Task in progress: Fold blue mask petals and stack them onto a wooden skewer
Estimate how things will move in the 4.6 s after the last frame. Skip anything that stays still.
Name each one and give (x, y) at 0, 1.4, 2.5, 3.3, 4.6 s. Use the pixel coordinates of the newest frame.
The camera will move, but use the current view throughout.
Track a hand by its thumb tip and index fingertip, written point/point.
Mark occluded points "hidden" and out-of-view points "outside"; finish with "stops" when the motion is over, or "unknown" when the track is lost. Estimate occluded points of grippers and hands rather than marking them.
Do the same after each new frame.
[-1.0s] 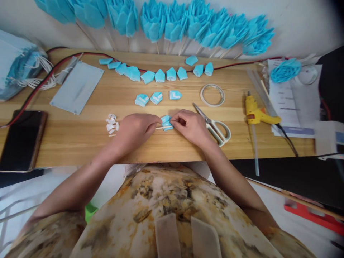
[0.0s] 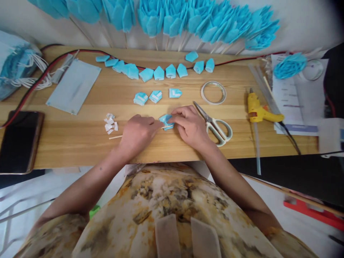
wooden skewer with blue petals: (160, 128) (153, 127) (150, 127) stops
folded blue mask petal: (156, 96) (156, 96) (156, 96) (154, 98) (152, 78)
left hand: (155, 124)/(159, 127) (154, 122)/(157, 117) (143, 84)/(141, 90) (147, 86)/(149, 89) (152, 79)/(152, 69)
right hand: (178, 121)/(167, 124) (186, 89)/(179, 87) (165, 91)/(160, 90) (162, 95)/(160, 97) (160, 81)/(159, 90)

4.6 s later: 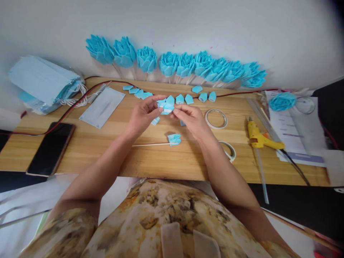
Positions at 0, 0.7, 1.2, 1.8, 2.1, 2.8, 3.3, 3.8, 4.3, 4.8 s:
left hand: (167, 108)/(167, 100) (165, 107)/(166, 99) (167, 112)/(167, 115) (164, 113)/(167, 114) (162, 114)/(165, 117) (162, 114)/(164, 117) (163, 114)/(164, 118) (162, 111)/(164, 115) (160, 100)/(161, 105) (168, 111)/(160, 116)

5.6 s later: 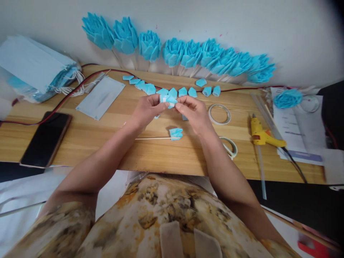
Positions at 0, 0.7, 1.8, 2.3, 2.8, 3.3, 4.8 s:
folded blue mask petal: (170, 101) (171, 100) (173, 97) (172, 101) (172, 100) (171, 100) (177, 94)
left hand: (171, 103)/(161, 110) (166, 102)/(162, 107) (170, 105)/(169, 106) (166, 106)/(169, 108) (166, 105)/(169, 108) (134, 109)/(135, 112) (172, 93)/(167, 100)

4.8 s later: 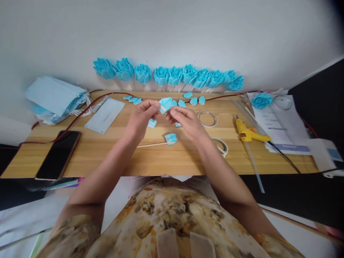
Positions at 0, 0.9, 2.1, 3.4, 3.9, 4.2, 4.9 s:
folded blue mask petal: (166, 105) (170, 110) (170, 113) (164, 116) (163, 122) (165, 124) (169, 132)
left hand: (162, 105)/(159, 110) (164, 116)/(166, 118) (166, 120)/(166, 123) (125, 134)/(124, 135) (157, 120)/(157, 126) (158, 123)/(158, 128) (164, 128)/(163, 132)
right hand: (169, 110)/(167, 115) (171, 115)/(174, 120) (171, 118)/(173, 123) (166, 120)/(168, 125) (164, 126)/(166, 130) (180, 126)/(174, 124) (173, 138)/(174, 140)

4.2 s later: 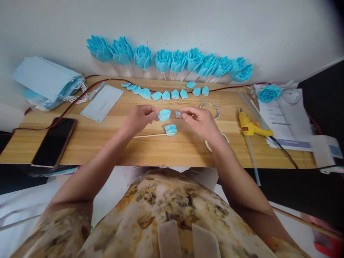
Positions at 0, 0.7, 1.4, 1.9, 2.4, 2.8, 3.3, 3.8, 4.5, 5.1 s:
wooden skewer with blue petals: (156, 135) (159, 136) (158, 137) (156, 136) (155, 136) (157, 137) (155, 133) (155, 131) (155, 128) (155, 127)
folded blue mask petal: (164, 115) (168, 123) stops
left hand: (158, 113)/(158, 119) (164, 118)/(163, 123) (163, 121)/(162, 126) (145, 121)/(147, 122) (133, 125)/(138, 126) (153, 133)/(152, 137) (150, 129)/(152, 130) (148, 125)/(155, 125) (149, 122)/(157, 121) (148, 121)/(155, 123)
right hand: (180, 117)/(175, 114) (172, 129)/(173, 131) (171, 129)/(171, 131) (172, 129)/(172, 131) (172, 130)/(172, 132) (173, 129)/(172, 129) (173, 125)/(174, 127) stops

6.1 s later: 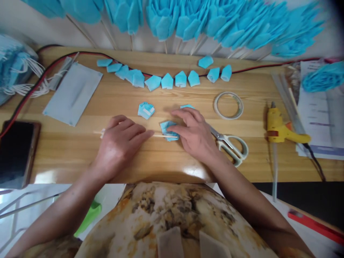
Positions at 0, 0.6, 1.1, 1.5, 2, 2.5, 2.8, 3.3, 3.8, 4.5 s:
wooden skewer with blue petals: (154, 135) (158, 152) (158, 152) (158, 151) (159, 152) (158, 151) (158, 153) (159, 151) (160, 151) (157, 154)
folded blue mask petal: (166, 126) (163, 132) stops
left hand: (146, 137)/(153, 136) (153, 146)/(159, 145) (152, 144)/(159, 143) (153, 145)/(160, 144) (152, 144)/(160, 144) (151, 145)/(161, 143) (152, 145)/(161, 143) (154, 149)/(165, 147) stops
right hand: (178, 130)/(167, 132) (175, 135)/(165, 140) (181, 131)/(172, 139) (185, 129)/(175, 137) (180, 131)/(170, 138) (189, 129)/(176, 137) (185, 135)/(176, 145) (181, 135)/(172, 143) (182, 134)/(174, 141) (185, 135)/(172, 140)

